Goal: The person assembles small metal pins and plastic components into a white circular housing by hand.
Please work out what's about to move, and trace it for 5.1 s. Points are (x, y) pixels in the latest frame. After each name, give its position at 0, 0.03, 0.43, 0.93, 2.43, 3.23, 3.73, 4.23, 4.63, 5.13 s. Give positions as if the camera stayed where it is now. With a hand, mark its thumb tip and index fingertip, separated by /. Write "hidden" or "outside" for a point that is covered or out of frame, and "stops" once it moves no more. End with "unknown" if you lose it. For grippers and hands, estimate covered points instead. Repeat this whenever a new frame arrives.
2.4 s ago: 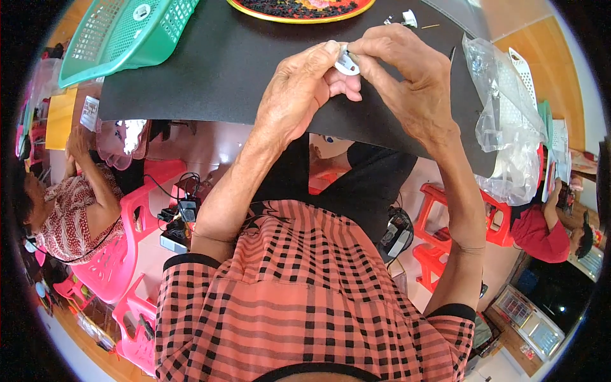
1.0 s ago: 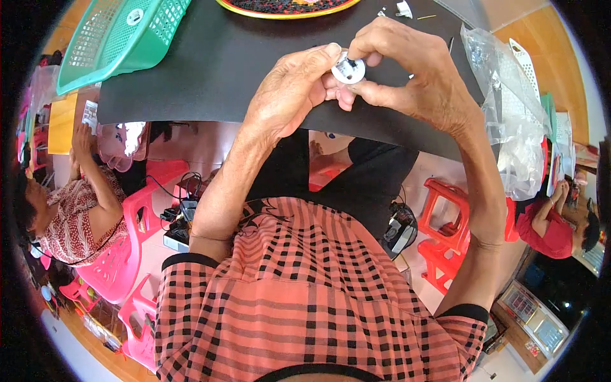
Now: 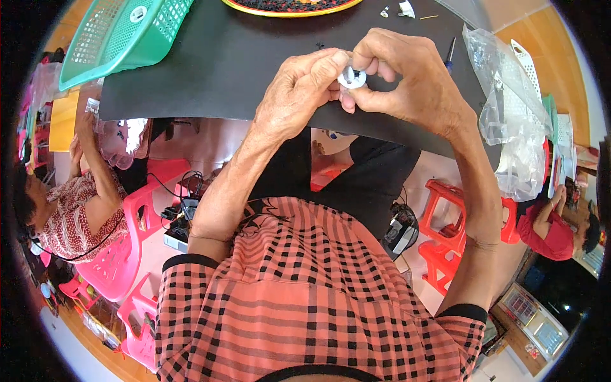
white round housing with black insert: (352, 76) (352, 77) (348, 67) (340, 63) (358, 68) (362, 71) (361, 73) (358, 71) (351, 64) (352, 63)
left hand: (337, 54)/(359, 72) (337, 54)/(359, 72) (330, 48)/(357, 61) (322, 42)/(351, 54) (341, 52)/(355, 42) (351, 56)/(366, 61) (341, 59)/(358, 56) (340, 54)/(357, 56) (330, 48)/(353, 50) (331, 46)/(351, 51)
right hand: (356, 95)/(369, 67) (356, 96)/(370, 67) (361, 87)/(361, 59) (354, 83)/(351, 60) (348, 83)/(364, 52) (356, 84)/(366, 52) (358, 90)/(365, 52) (355, 88)/(362, 52) (362, 88)/(370, 59) (357, 92)/(364, 60)

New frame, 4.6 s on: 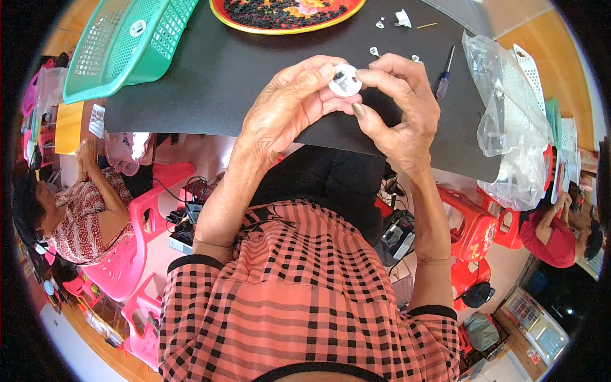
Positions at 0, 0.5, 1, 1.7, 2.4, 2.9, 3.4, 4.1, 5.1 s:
white round plastic housing: (402, 19) (402, 19) (402, 19) (402, 19) (402, 19) (402, 19) (406, 22) (357, 64) (348, 77)
left hand: (323, 66)/(347, 65) (323, 63)/(346, 66) (327, 66)/(349, 68) (331, 70)/(353, 77) (131, 22)/(131, 14) (323, 90)/(329, 83) (333, 93)/(342, 89) (347, 78)/(345, 55) (344, 90)/(347, 62)
right hand: (356, 104)/(362, 76) (351, 108)/(356, 78) (346, 108)/(350, 78) (347, 110)/(352, 74) (345, 106)/(351, 81) (408, 64)/(400, 47) (408, 25)/(398, 9) (364, 71)/(365, 54) (352, 92)/(361, 70)

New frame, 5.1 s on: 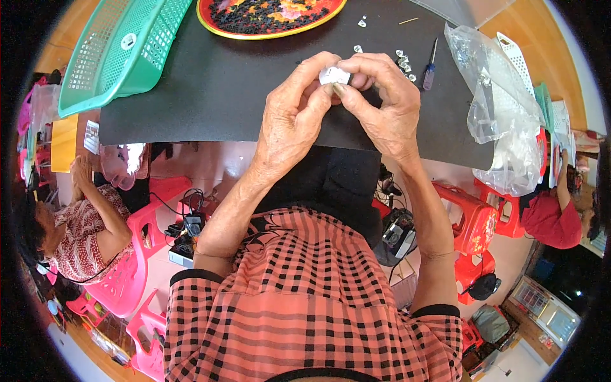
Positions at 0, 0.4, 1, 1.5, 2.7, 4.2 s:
white round plastic housing: (334, 76) (331, 77) (333, 77) (332, 75) (343, 76) (344, 86)
left hand: (331, 88)/(332, 62) (322, 77)/(330, 62) (315, 72)/(326, 60) (324, 79)/(331, 61) (336, 85)/(337, 64) (329, 79)/(343, 74)
right hand: (339, 91)/(346, 68) (335, 92)/(343, 64) (336, 92)/(341, 65) (338, 89)/(344, 61) (352, 83)/(350, 67) (355, 80)/(352, 65)

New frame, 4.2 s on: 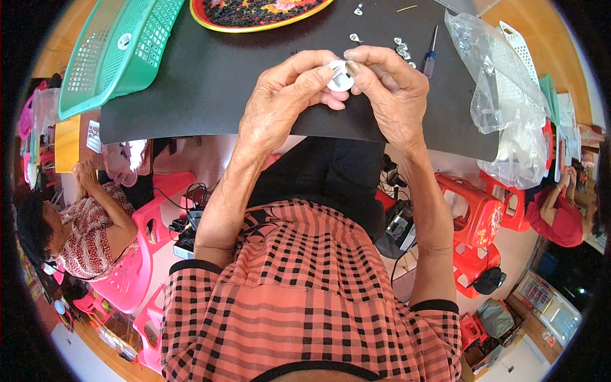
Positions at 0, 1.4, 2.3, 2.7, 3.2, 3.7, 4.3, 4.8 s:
white round plastic housing: (340, 76) (321, 69) (319, 66) (319, 66) (320, 61) (320, 61) (314, 62) (313, 61)
small metal pin: hidden (397, 42) (383, 28) (377, 27) (324, 54) (317, 58) hidden hidden
left hand: (323, 69)/(339, 64) (300, 56)/(320, 54) (298, 52)/(320, 53) (297, 52)/(319, 52) (295, 51)/(314, 47) (297, 50)/(317, 47) (289, 42)/(319, 50) (289, 42)/(315, 45)
right hand: (352, 69)/(348, 54) (403, 38)/(401, 33) (400, 17)/(397, 14) (383, 24)/(381, 18) (337, 58)/(334, 50) (327, 61)/(326, 58) (327, 71)/(314, 56) (317, 79)/(312, 60)

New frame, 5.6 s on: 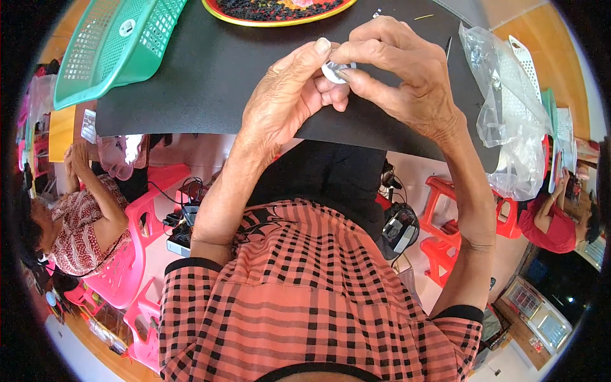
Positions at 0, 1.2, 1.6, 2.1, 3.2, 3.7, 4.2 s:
right hand: (351, 76)/(344, 58) (349, 72)/(343, 58) (348, 76)/(344, 60) (366, 72)/(363, 59) (348, 85)/(348, 59) (338, 81)/(343, 58) (345, 78)/(350, 55)

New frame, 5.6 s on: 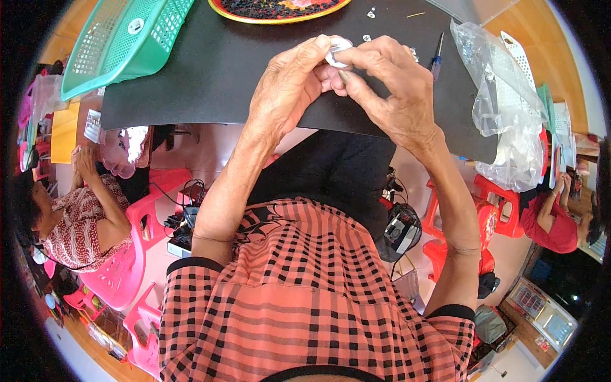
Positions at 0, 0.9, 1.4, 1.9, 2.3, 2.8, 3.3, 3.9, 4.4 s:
white round plastic housing: (339, 52) (337, 60) (337, 60) (343, 68) stops
small metal pin: (335, 50) (334, 58) (333, 63) (340, 71) stops
left hand: (317, 40)/(347, 46) (321, 44)/(344, 48) (317, 46)/(344, 51) (326, 56)/(350, 59) stops
right hand: (346, 77)/(344, 61) (346, 77)/(341, 50) outside outside (321, 0)/outside outside outside outside outside

